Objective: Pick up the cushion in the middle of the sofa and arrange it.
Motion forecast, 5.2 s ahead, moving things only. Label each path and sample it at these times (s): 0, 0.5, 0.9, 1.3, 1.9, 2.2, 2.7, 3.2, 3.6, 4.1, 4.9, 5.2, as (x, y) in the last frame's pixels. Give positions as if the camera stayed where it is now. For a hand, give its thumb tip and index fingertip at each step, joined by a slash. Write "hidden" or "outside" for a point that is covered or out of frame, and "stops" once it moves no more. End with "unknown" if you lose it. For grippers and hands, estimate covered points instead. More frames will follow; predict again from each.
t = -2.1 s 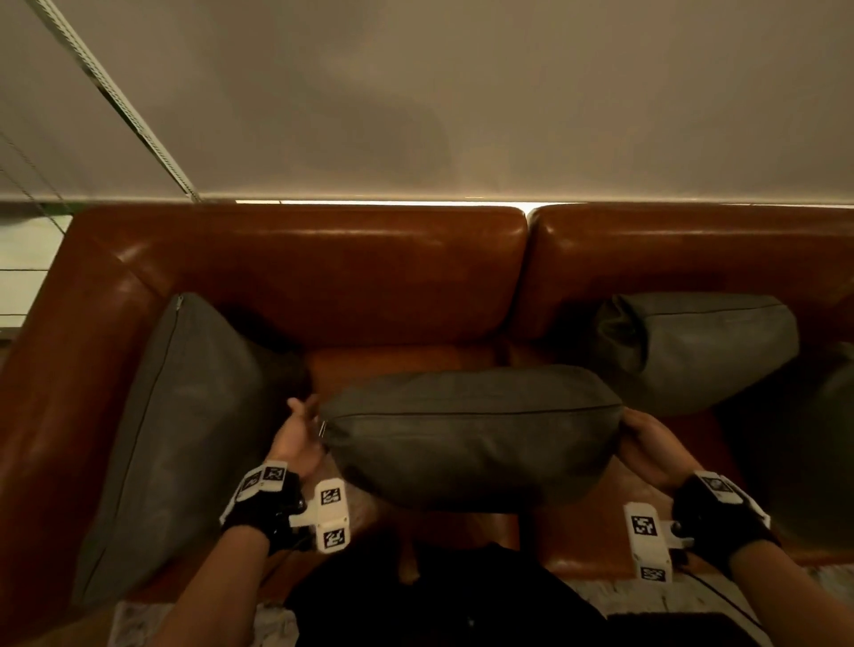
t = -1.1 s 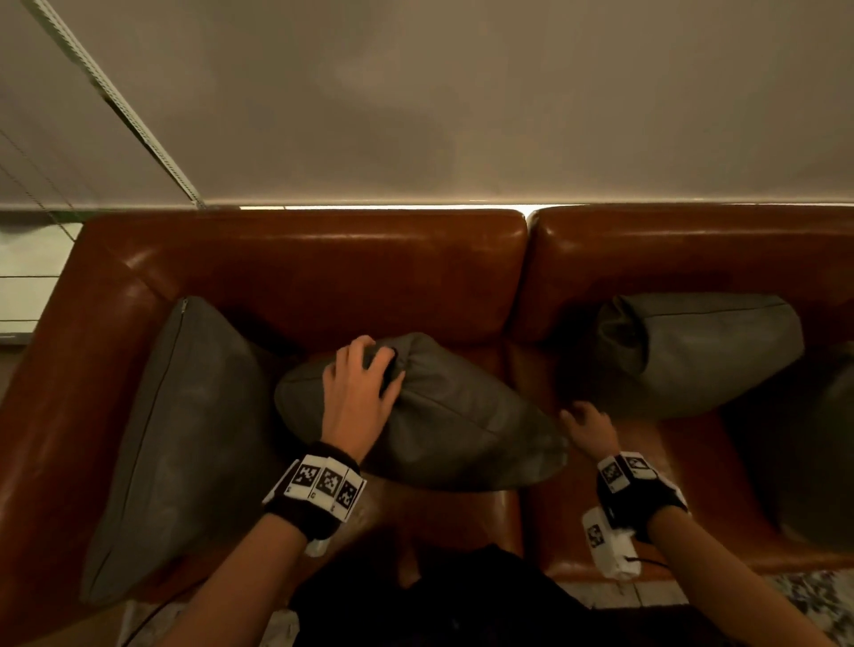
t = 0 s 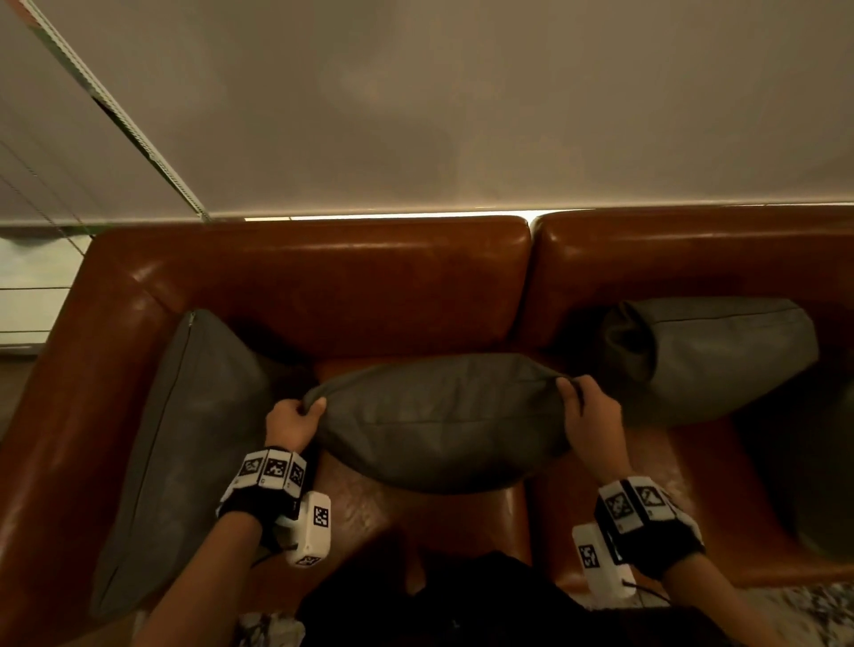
gray zippered cushion: (443, 420) (463, 416) (481, 446) (434, 410) (371, 408) (432, 402) (432, 409) (440, 421) (432, 438) (438, 440) (424, 432) (420, 434)
left hand: (324, 398)/(316, 423) (321, 369)/(313, 407) (445, 370)/(430, 396) (291, 381)/(289, 400) (460, 369)/(449, 365) (442, 401)/(438, 382) (332, 434)/(329, 457) (291, 392)/(305, 398) (322, 414)/(302, 413) (333, 414)/(310, 405) (299, 388)/(314, 404) (309, 386)/(319, 407)
right hand: (562, 381)/(563, 391) (602, 368)/(600, 382) (437, 432)/(454, 357) (487, 360)/(476, 340) (462, 377)/(479, 354) (524, 363)/(528, 365) (531, 374)/(530, 382) (562, 388)/(572, 396) (541, 402)/(554, 412) (545, 403)/(560, 421) (538, 379)/(551, 399) (508, 383)/(512, 396)

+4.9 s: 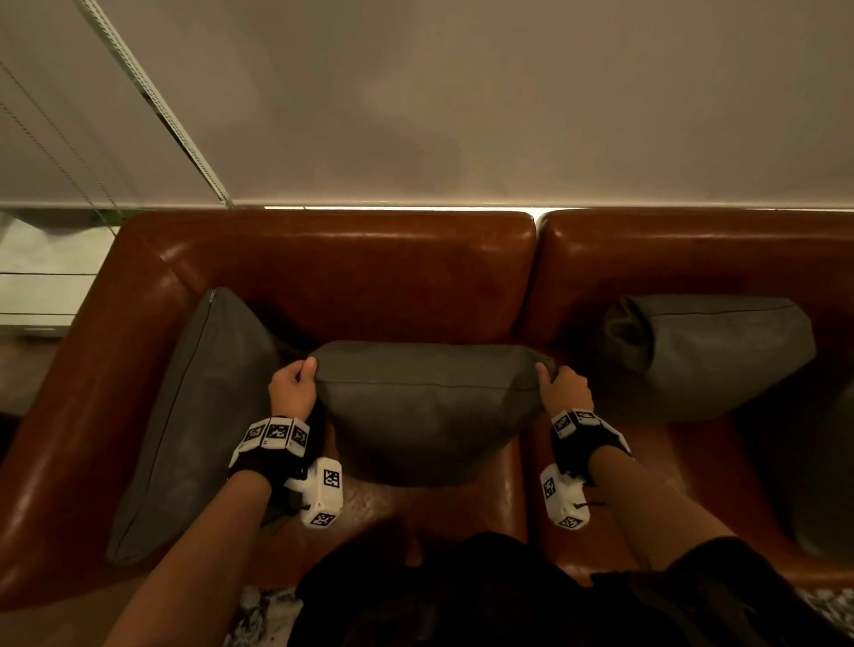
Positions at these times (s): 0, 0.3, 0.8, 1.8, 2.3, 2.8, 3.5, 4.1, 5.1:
gray zippered cushion: (427, 407) (423, 405) (442, 377) (414, 319) (413, 316) (414, 318) (413, 320) (423, 325) (421, 320)
left hand: (310, 358)/(323, 375) (320, 356)/(328, 376) (361, 366)/(334, 332) (376, 347)/(386, 299) (393, 301)/(395, 272) (381, 343)/(385, 310) (310, 279)/(305, 308) (329, 283)/(327, 300) (308, 282)/(302, 305)
right hand: (538, 362)/(551, 383) (509, 361)/(513, 376) (430, 293)/(457, 318) (445, 372)/(394, 334) (421, 326)/(413, 290) (445, 319)/(441, 291) (513, 290)/(515, 310) (509, 284)/(513, 300) (528, 282)/(528, 299)

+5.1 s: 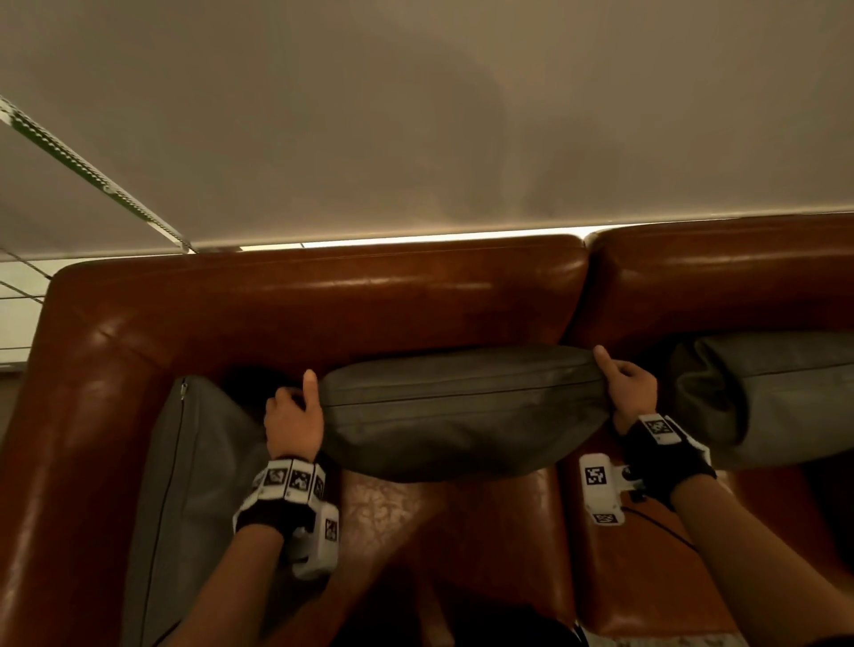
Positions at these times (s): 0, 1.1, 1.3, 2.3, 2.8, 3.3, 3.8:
left hand: (309, 374)/(304, 394) (333, 359)/(330, 378) (329, 358)/(327, 379) (306, 375)/(304, 398) (543, 394)/(536, 354) (326, 397)/(308, 373) (290, 387)/(280, 398)
right hand: (594, 349)/(592, 368) (388, 371)/(388, 345) (409, 398)/(399, 374) (621, 366)/(619, 390) (615, 364)/(615, 382) (599, 360)/(600, 379) (619, 376)/(617, 384)

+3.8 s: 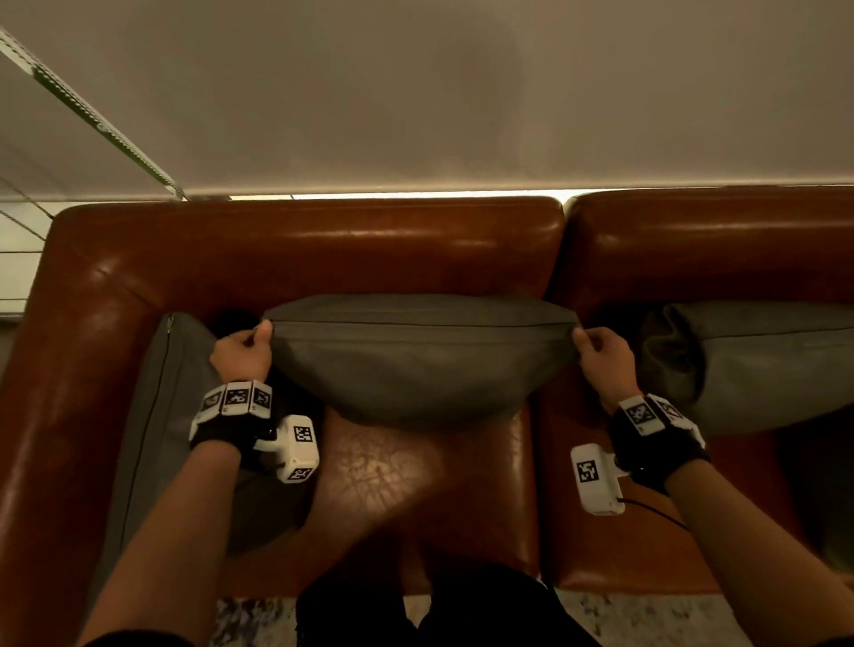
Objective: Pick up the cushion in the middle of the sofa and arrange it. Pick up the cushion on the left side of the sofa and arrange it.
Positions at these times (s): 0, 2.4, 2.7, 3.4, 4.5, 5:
gray zippered cushion: (424, 355) (449, 387) stops
gray zippered cushion: (753, 364) (725, 377) (707, 401) (676, 495) (703, 497) (720, 500)
left hand: (265, 321)/(257, 334) (646, 423)/(637, 413) (653, 400)/(643, 383) (624, 509)/(605, 489) (624, 474)/(601, 482) (610, 475)/(639, 482)
right hand: (577, 328)/(577, 338) outside (815, 410)/(804, 396) (803, 504)/(794, 502) outside outside

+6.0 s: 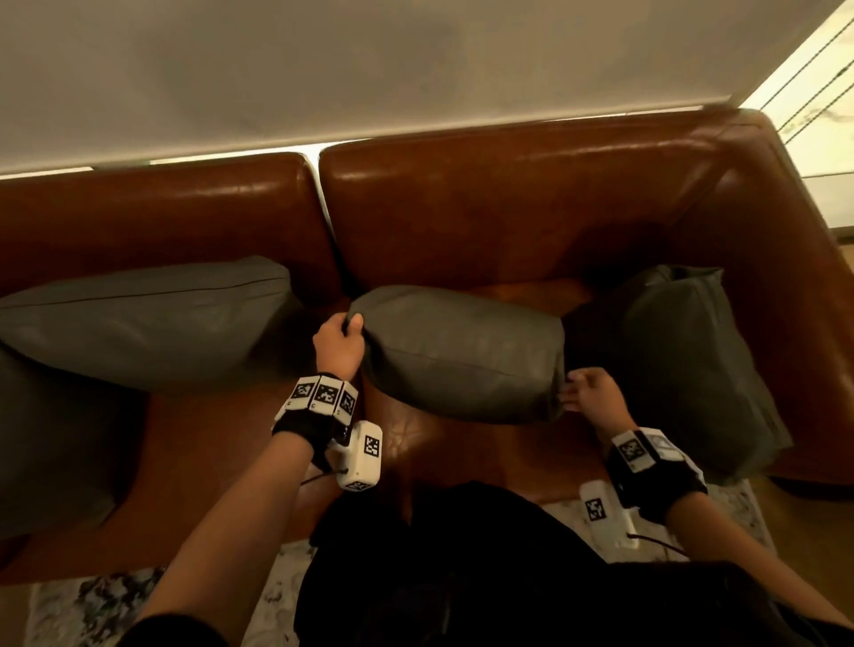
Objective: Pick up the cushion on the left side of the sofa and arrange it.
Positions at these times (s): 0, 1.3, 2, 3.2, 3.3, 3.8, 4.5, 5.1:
gray zippered cushion: (460, 352) (459, 362) (455, 369) (451, 354) (459, 357) (418, 372) (475, 391) (499, 393)
left hand: (357, 315)/(353, 315) (332, 332)/(325, 336) (316, 332)/(309, 351) (291, 334)/(292, 336) (343, 318)/(339, 320) (423, 344)/(431, 341) (365, 384)/(354, 387) (371, 399)/(374, 394)
right hand: (575, 376)/(570, 380) (584, 327)/(577, 337) (594, 325)/(596, 342) (600, 292)/(603, 277) (587, 325)/(605, 300) (504, 354)/(511, 357) (567, 384)/(568, 376) (612, 368)/(616, 366)

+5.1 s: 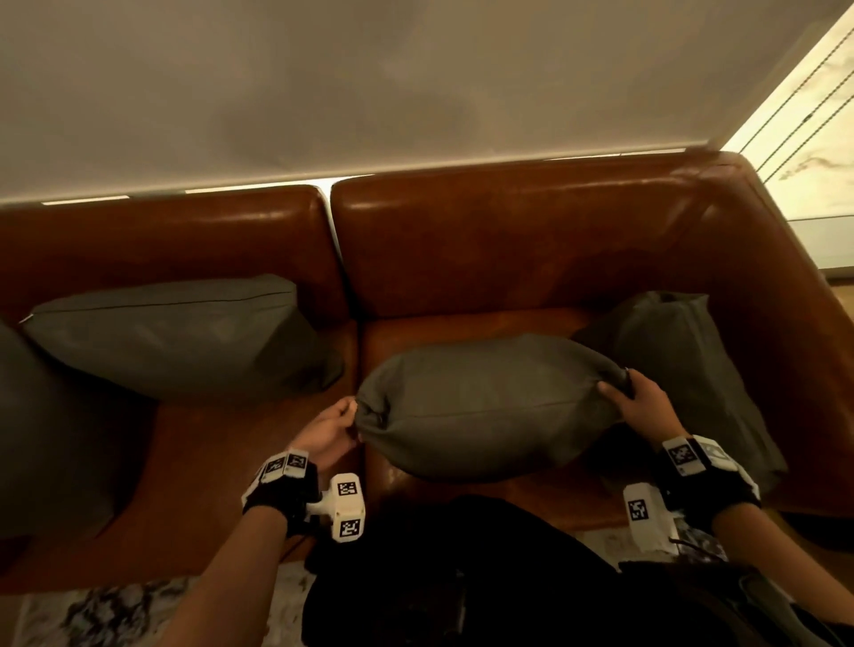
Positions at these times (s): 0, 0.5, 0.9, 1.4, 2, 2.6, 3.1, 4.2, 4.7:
gray zippered cushion: (487, 406) (470, 408) (478, 407) (472, 409) (448, 393) (507, 288) (454, 293) (461, 297) (468, 286)
left hand: (364, 408)/(367, 403) (362, 408)/(348, 421) (349, 392)/(366, 396) (339, 373)/(330, 402) (312, 380)/(314, 404) (419, 333)/(392, 298) (409, 304)/(363, 275) (441, 294)/(446, 275) (423, 275)/(404, 257)
right hand: (598, 385)/(603, 384) (563, 381)/(569, 380) (585, 388)/(585, 387) (581, 391)/(592, 385) (576, 350)/(576, 356) (364, 269)/(381, 265) (489, 364)/(446, 319) (495, 302)/(473, 244) (500, 296)/(494, 239)

